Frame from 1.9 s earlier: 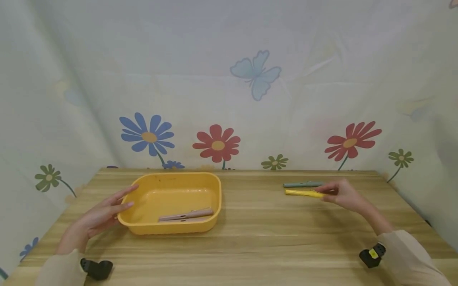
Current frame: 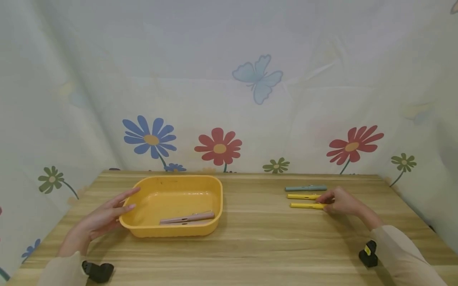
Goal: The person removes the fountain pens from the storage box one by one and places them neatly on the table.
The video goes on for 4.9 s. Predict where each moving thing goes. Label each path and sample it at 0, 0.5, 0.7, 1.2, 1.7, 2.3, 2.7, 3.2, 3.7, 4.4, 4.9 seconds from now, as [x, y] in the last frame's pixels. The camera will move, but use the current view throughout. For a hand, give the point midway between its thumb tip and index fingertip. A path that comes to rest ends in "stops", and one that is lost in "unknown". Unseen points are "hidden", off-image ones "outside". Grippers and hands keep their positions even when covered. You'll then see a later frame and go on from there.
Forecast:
right hand: [313, 204] [314, 198] [314, 193] [299, 184] [274, 183] [237, 183] [215, 190] [194, 200] [186, 204] [185, 212] [185, 213]

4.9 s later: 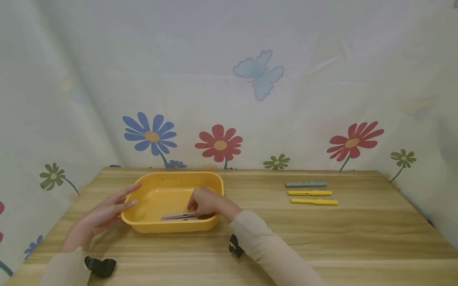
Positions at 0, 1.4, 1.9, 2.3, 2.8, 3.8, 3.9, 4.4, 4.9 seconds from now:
pink fountain pen: [188, 214] [189, 197] [207, 188] [225, 187] [251, 192] [292, 202] [296, 203] [309, 207] [316, 209]
right hand: [186, 209] [194, 195] [212, 186] [230, 185] [254, 191] [294, 200] [297, 201] [309, 205] [316, 208]

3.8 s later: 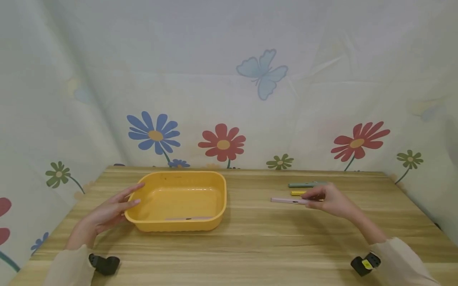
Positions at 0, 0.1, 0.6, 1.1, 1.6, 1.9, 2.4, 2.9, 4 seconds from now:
pink fountain pen: [296, 202] [299, 203] [313, 207] [320, 210] [322, 211] stops
right hand: [297, 201] [300, 202] [313, 206] [320, 208] [322, 209] [322, 210] [320, 211] [320, 210] [293, 193]

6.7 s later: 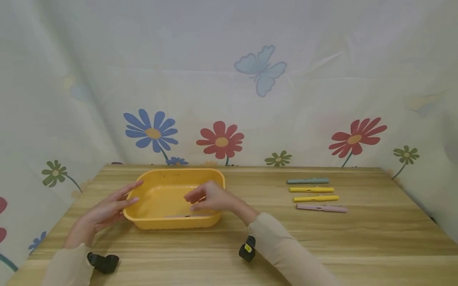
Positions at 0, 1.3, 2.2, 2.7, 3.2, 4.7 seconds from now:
pink fountain pen: [188, 216] [189, 214] [188, 213] [191, 201] [191, 204] [216, 184]
right hand: [185, 203] [188, 211] [189, 208] [190, 202] [199, 203] [223, 181]

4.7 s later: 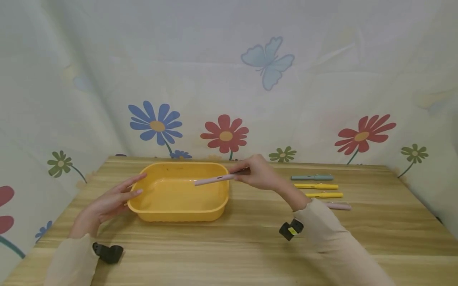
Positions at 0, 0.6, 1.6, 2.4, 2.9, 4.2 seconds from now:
pink fountain pen: [220, 179] [258, 175] [305, 194] [326, 210] [328, 212] [330, 215]
right hand: [227, 176] [266, 175] [312, 195] [330, 210] [331, 212] [328, 215]

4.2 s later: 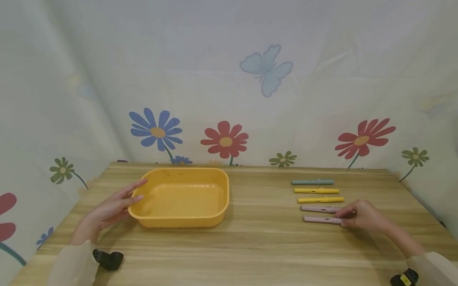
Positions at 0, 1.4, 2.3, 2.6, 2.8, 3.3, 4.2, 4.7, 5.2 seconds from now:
right hand: [329, 219] [300, 191] [252, 185] [231, 185] [218, 185] [200, 190] [187, 211] [190, 216] [189, 210]

